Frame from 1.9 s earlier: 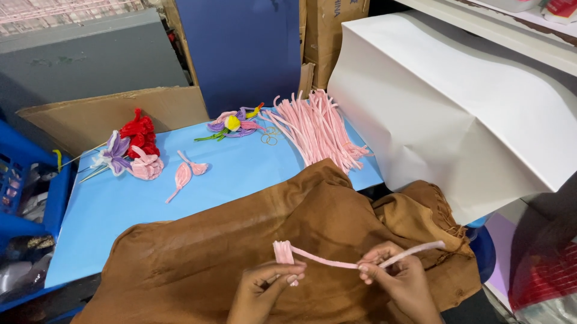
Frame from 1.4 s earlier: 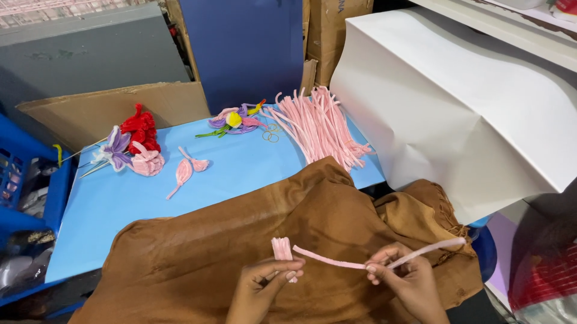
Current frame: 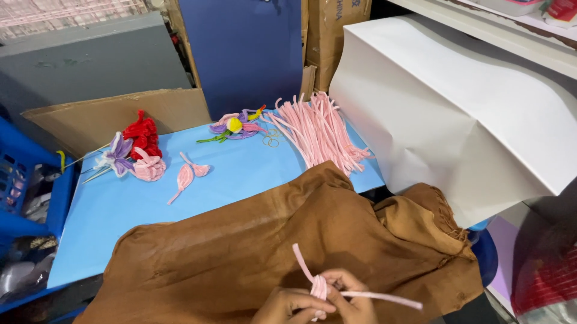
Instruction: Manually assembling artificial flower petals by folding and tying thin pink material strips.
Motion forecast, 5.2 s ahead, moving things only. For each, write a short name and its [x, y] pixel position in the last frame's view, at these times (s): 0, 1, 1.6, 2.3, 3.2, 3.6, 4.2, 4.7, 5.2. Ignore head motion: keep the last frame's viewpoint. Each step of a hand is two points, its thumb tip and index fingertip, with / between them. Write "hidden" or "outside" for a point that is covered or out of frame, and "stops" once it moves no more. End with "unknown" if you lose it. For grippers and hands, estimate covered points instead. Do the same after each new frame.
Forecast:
bundle of short pink pipe cleaners: [318, 293] [326, 295] [328, 297] [316, 280] [326, 294] [331, 294] [321, 287] [320, 288] [309, 288]
long pink pipe cleaner: [341, 293] [328, 284] [337, 275] [323, 267] [332, 274] [338, 272] [327, 271] stops
left hand: [325, 310]/[334, 308] [330, 314]/[337, 310] [331, 317]/[339, 314] [318, 295]/[329, 294] [325, 309]/[338, 305] [333, 311]/[345, 311] [320, 299]/[333, 296] [320, 310]/[331, 294] [310, 289]/[307, 284]
right hand: [324, 285]/[321, 280] [326, 268]/[313, 253] [342, 237]/[319, 256] [317, 274]/[307, 268] [324, 269]/[313, 279] [338, 260]/[329, 279] [322, 273]/[323, 278] [320, 274]/[316, 274] [320, 273]/[312, 270]

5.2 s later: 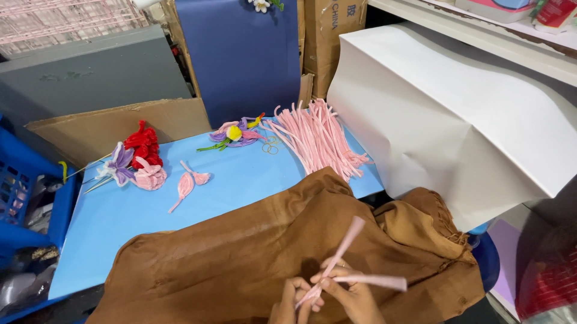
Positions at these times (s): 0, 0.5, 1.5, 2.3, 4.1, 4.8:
bundle of short pink pipe cleaners: [310, 296] [313, 304] [288, 313] hidden hidden hidden
long pink pipe cleaner: [326, 278] [347, 290] [300, 273] [336, 267] [351, 287] [372, 293]
left hand: [312, 297]/[309, 291] [327, 298]/[324, 299] [294, 292]/[295, 288] [287, 314]/[298, 305] unknown
right hand: [321, 281]/[313, 277] [328, 301]/[328, 298] [369, 259]/[396, 215] [307, 306]/[295, 304] [345, 310]/[342, 312] [326, 322]/[332, 323]

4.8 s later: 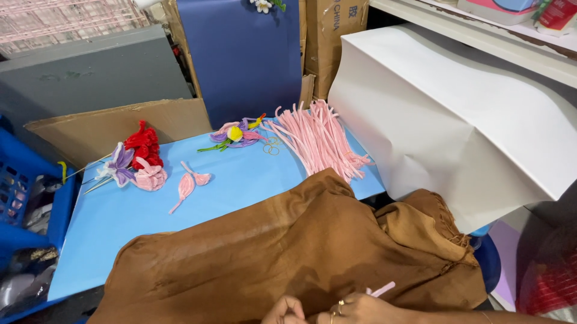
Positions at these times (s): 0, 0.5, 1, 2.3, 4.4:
bundle of short pink pipe cleaners: hidden [300, 314] [274, 252] [310, 243] [314, 257]
long pink pipe cleaner: [374, 293] [313, 320] [279, 266] [308, 273] [317, 290]
right hand: [328, 322]/[334, 323] [309, 310]/[318, 313] [282, 259]/[277, 267] [316, 258]/[314, 259] [315, 272]/[310, 262]

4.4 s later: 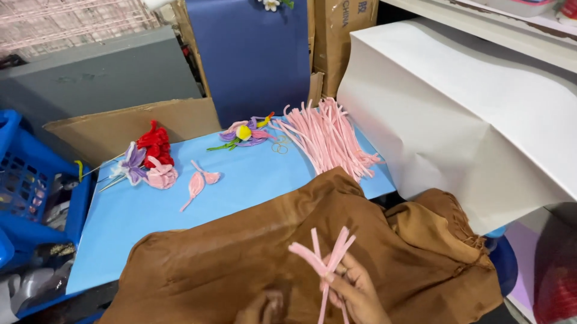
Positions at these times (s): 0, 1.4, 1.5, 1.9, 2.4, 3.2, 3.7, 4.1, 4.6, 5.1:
bundle of short pink pipe cleaners: [325, 257] [322, 272] [322, 270] [321, 268] [324, 265] [328, 254] [328, 258] [327, 264] [323, 254] [324, 257]
long pink pipe cleaner: [326, 290] [320, 289] [323, 300] [318, 292] [326, 292] [324, 278] [324, 280] [326, 286] [327, 276] [327, 282]
left hand: [274, 298]/[281, 299] [301, 262]/[304, 252] [316, 269]/[307, 249] [310, 253]/[317, 261] [315, 237]/[326, 245] [322, 247]/[320, 246] [315, 242]/[319, 238] [306, 241]/[313, 253] [318, 247]/[322, 247] [330, 257]/[330, 265]
right hand: [325, 272]/[320, 262] [316, 278]/[320, 279] [316, 277]/[320, 277] [318, 280]/[316, 276] [324, 278]/[325, 275] [329, 265]/[324, 261] [323, 266]/[321, 266] [320, 272]/[319, 272] [335, 262]/[331, 259] [329, 265]/[328, 265]

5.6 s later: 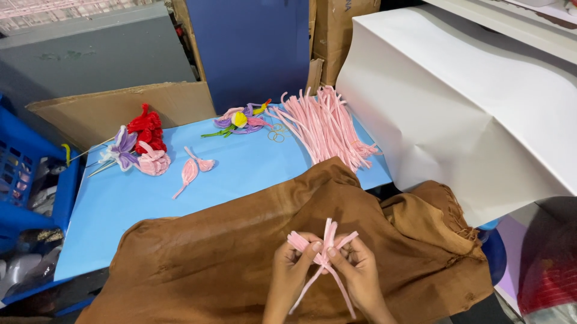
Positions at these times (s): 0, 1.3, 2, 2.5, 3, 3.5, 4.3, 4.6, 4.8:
bundle of short pink pipe cleaners: [320, 245] [324, 260] [335, 244] [326, 244] [324, 246] [328, 261] stops
long pink pipe cleaner: [325, 272] [332, 286] [332, 274] [326, 280] [328, 284] [330, 295] [328, 299] stops
left hand: [319, 242]/[323, 248] [335, 275]/[338, 279] [332, 250]/[313, 243] [329, 261]/[334, 259] [328, 264]/[334, 256] [338, 281]/[342, 271] [338, 281]/[339, 280] [336, 282]/[341, 280] [336, 280]/[338, 284]
right hand: [329, 249]/[328, 252] [324, 258]/[325, 259] [338, 236]/[341, 251] [336, 243]/[325, 237] [335, 247]/[332, 237] [333, 253]/[328, 246] [331, 258]/[323, 251] [331, 257]/[324, 239] [334, 254]/[324, 250]

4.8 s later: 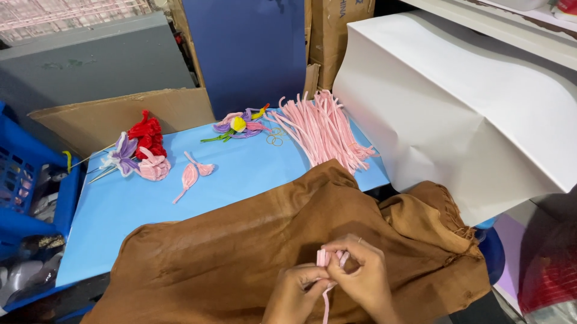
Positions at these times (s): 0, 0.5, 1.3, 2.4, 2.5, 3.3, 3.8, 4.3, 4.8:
bundle of short pink pipe cleaners: [329, 264] [327, 265] [320, 263] [298, 234] [300, 236] [321, 260] [330, 274] [303, 234] [313, 244]
long pink pipe cleaner: [325, 299] [329, 296] [323, 295] [315, 263] [316, 264] [330, 275] [339, 286] [319, 252] [324, 257]
left hand: [335, 281]/[338, 284] [335, 284]/[340, 279] [328, 280]/[334, 274] [313, 252]/[307, 226] [314, 255]/[309, 229] [327, 280]/[336, 265] [335, 298]/[343, 274] [306, 245]/[313, 226] [317, 257]/[327, 242]
right hand: [333, 255]/[323, 251] [330, 256]/[326, 250] [330, 259]/[322, 247] [319, 274]/[317, 269] [322, 268]/[322, 269] [331, 245]/[334, 246] [332, 261]/[311, 265] [335, 254]/[330, 247] [320, 265]/[317, 270]

